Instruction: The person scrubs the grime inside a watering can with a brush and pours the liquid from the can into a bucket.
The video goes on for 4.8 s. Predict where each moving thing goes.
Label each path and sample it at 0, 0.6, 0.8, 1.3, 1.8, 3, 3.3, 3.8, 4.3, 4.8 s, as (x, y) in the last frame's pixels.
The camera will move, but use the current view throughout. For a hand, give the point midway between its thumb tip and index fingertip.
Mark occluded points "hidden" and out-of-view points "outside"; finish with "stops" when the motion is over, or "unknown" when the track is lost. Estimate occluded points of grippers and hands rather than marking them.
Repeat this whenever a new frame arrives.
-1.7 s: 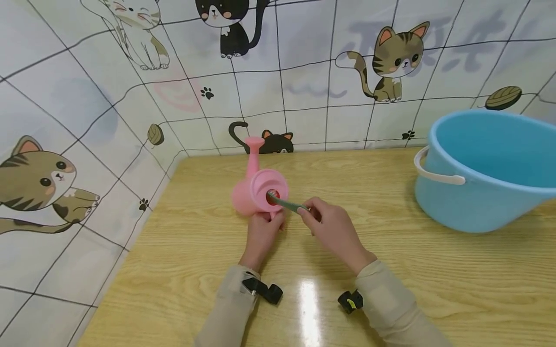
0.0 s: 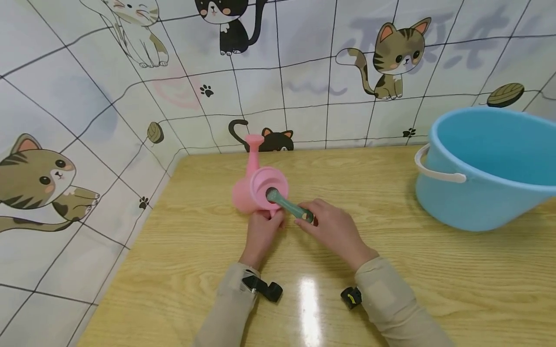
green scrub brush: (289, 206) (290, 206) (290, 204) (291, 200) (294, 195) (290, 202) (291, 201) (294, 205) (291, 204) (290, 202)
right hand: (300, 215) (302, 215) (303, 213) (308, 208) (316, 198) (308, 208) (309, 209) (305, 209) (300, 212) (301, 212)

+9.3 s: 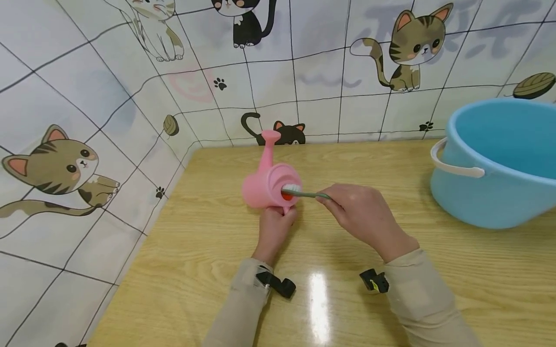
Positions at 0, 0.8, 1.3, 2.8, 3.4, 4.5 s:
pink watering can: (269, 186) (269, 185) (270, 185) (270, 186) (256, 185) (264, 183)
green scrub brush: (305, 194) (305, 193) (307, 193) (313, 192) (329, 180) (349, 178)
left hand: (293, 215) (293, 215) (293, 214) (294, 214) (282, 211) (285, 212)
right hand: (321, 201) (325, 201) (329, 200) (336, 199) (354, 191) (363, 186)

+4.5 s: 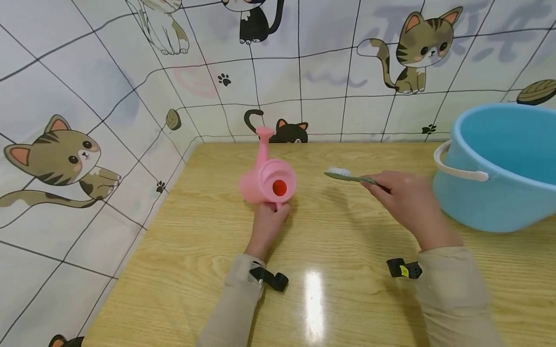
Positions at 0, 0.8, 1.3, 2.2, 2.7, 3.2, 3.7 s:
green scrub brush: (354, 178) (351, 189) (346, 195) (347, 198) (350, 198) stops
left hand: (288, 210) (272, 207) (269, 205) (269, 202) (272, 206) (266, 203) (269, 200)
right hand: (367, 186) (359, 199) (353, 211) (350, 220) (353, 219) (350, 220) (391, 168)

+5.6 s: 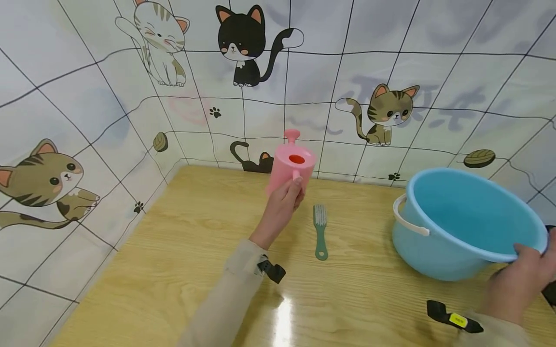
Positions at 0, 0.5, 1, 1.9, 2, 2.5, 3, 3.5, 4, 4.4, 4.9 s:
pink watering can: (290, 171) (333, 152) (380, 158) (405, 161) (409, 160) (416, 161) (427, 164) (436, 172) (437, 170) (436, 169) (432, 168)
left hand: (305, 189) (353, 174) (398, 193) (419, 195) (418, 197) (423, 198) (423, 201) (423, 205) (419, 200) (414, 196) (411, 201)

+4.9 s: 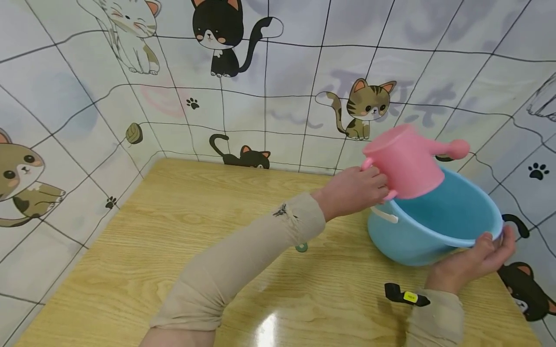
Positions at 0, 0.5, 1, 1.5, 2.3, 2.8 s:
pink watering can: (405, 163) (391, 163) (361, 166) (353, 172) (351, 181) (350, 180)
left hand: (385, 194) (386, 200) (380, 209) (377, 212) (379, 205) (366, 195)

